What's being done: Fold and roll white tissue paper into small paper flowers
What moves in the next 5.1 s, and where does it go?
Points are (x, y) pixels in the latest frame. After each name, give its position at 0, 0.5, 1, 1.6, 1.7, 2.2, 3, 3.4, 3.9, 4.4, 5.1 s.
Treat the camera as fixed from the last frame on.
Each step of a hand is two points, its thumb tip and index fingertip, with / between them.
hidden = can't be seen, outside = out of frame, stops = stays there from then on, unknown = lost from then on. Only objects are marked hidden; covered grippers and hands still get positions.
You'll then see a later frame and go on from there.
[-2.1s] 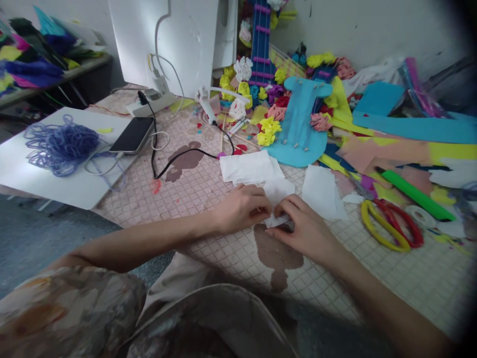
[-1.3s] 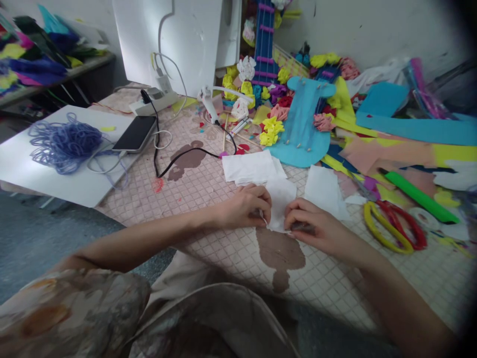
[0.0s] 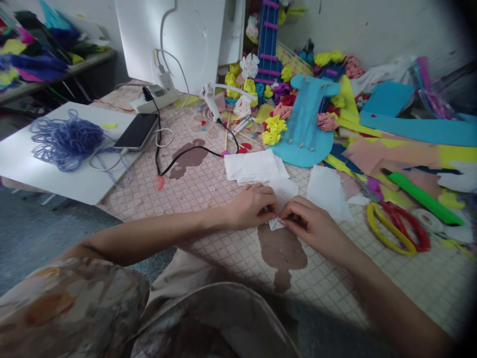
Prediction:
white tissue paper piece: (282, 202) (281, 200) (282, 200) (281, 203) (281, 203) (277, 199) (283, 203) (283, 204) (294, 196) (284, 191) (273, 203)
left hand: (273, 215)/(273, 216) (272, 213)/(272, 214) (273, 214)/(273, 214) (268, 226)/(272, 217) (269, 228)/(273, 216) (261, 199)/(266, 199) (274, 226)/(281, 221) (270, 214)/(278, 205) (280, 206)/(273, 198) (278, 187)/(274, 185) (283, 174)/(292, 167)
right hand: (287, 220)/(285, 224) (286, 216)/(284, 222) (286, 217)/(284, 220) (278, 228)/(282, 222) (279, 221)/(282, 221) (275, 222)/(282, 218) (301, 200)/(301, 197) (284, 184)/(286, 174) (316, 182)/(319, 182) (317, 202)/(304, 182) (298, 207)/(295, 195)

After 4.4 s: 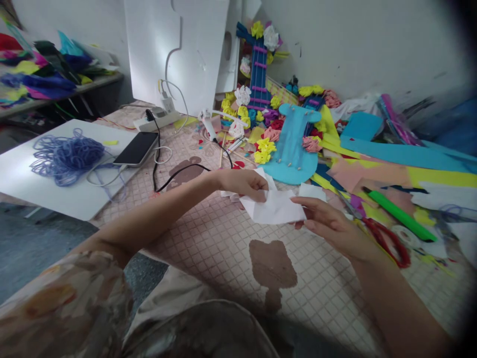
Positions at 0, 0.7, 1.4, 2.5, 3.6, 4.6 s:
white tissue paper piece: (274, 208) (265, 220) (271, 216) (271, 222) stops
left hand: (267, 205)/(265, 202) (273, 192)/(281, 186) (263, 240)/(263, 234) (262, 241)/(263, 240) (263, 238)/(261, 235) (263, 236)/(263, 235)
right hand: (303, 220)/(292, 200) (288, 224)/(284, 212) (287, 238)/(279, 237) (279, 240)/(277, 245) stops

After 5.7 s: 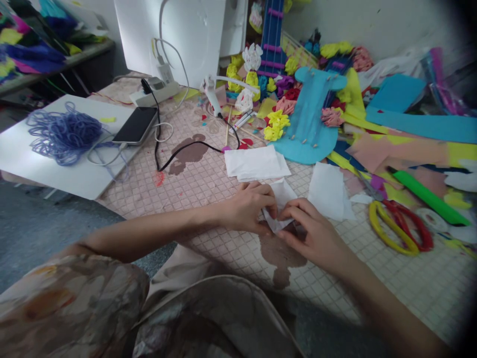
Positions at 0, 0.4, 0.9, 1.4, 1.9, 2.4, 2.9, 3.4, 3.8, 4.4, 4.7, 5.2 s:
left hand: (273, 234)/(274, 219) (274, 222)/(274, 214) (273, 217)/(271, 216) (273, 217)/(273, 217) (273, 216)/(273, 215) (268, 224)/(269, 223) (268, 224)/(269, 224) (272, 218)/(270, 218) stops
right hand: (280, 228)/(280, 222) (286, 222)/(285, 222) (286, 219)/(286, 221) (283, 224)/(282, 221) (286, 221)/(284, 215) (294, 231)/(288, 234) (287, 226)/(288, 227) (285, 221)/(286, 225) (286, 220)/(285, 223) (285, 220)/(285, 220) (285, 222)/(283, 223) (279, 223)/(282, 222)

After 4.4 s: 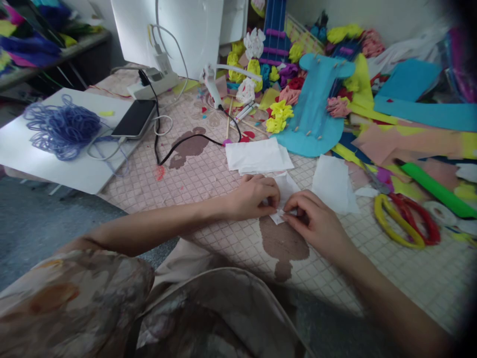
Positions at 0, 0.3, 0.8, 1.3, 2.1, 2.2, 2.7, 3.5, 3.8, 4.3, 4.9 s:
left hand: (274, 210)/(275, 209) (273, 209)/(275, 211) (272, 210)/(274, 212) (274, 213)/(274, 213) (279, 227)/(275, 213) (279, 227)/(275, 213) (279, 222)/(273, 213) (277, 223)/(274, 212) (273, 215)/(273, 209) (281, 225)/(274, 208) (277, 220)/(272, 200)
right hand: (287, 214)/(288, 214) (287, 216)/(285, 216) (281, 217)/(285, 216) (278, 221)/(284, 207) (290, 215)/(290, 220) (288, 214)/(289, 219) (288, 214)/(289, 218) (279, 216)/(288, 216) (284, 215)/(288, 215) (288, 211)/(290, 210) (277, 210)/(286, 203)

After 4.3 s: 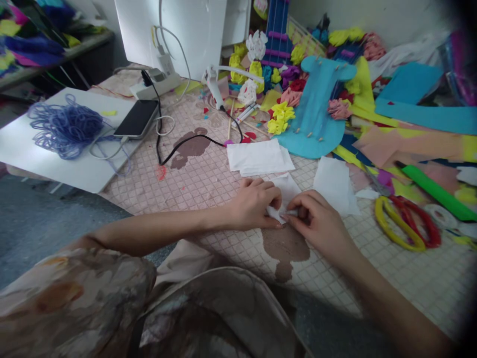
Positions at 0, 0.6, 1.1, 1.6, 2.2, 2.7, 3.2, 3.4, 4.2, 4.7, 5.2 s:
white tissue paper piece: (285, 198) (283, 198) (282, 199) (282, 199) (286, 199) (284, 196) (276, 193) stops
left hand: (282, 226)/(275, 209) (278, 221)/(273, 201) (265, 195)/(268, 189) (279, 176)/(274, 175) (282, 188)/(279, 177) (271, 199)/(273, 198) (260, 177)/(268, 166) (256, 192)/(259, 188) (263, 198)/(259, 199) (258, 195)/(257, 197) (259, 193)/(256, 195)
right hand: (288, 212)/(291, 211) (278, 211)/(287, 204) (306, 195)/(304, 194) (292, 183)/(296, 183) (301, 184)/(305, 180) (312, 198)/(306, 190) (301, 206)/(298, 203) (300, 205)/(296, 204) (300, 210)/(296, 211) (296, 207)/(297, 211) (295, 205)/(298, 211)

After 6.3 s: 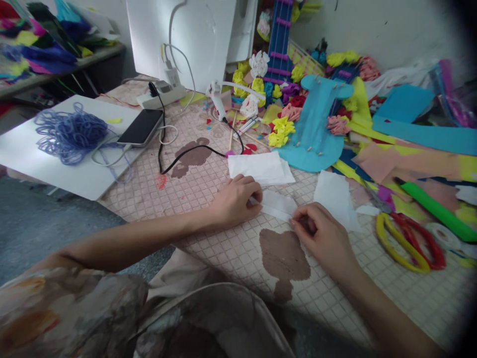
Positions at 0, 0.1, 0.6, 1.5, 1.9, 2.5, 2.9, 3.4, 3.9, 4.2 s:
left hand: (258, 205)/(259, 204) (257, 205)/(263, 205) (272, 211)/(263, 206) (261, 204)/(263, 197) (268, 207)/(271, 198) (280, 190)/(283, 190) (292, 205)/(295, 203) (291, 199)/(294, 198) (261, 186)/(272, 178) (267, 196)/(275, 192)
right hand: (296, 220)/(297, 222) (296, 221)/(294, 222) (283, 215)/(293, 220) (293, 220)/(296, 220) (295, 221)/(298, 218) (315, 214)/(315, 213) (311, 216)/(309, 216) (314, 213)/(315, 214) (309, 216)/(307, 216) (307, 218)/(303, 218)

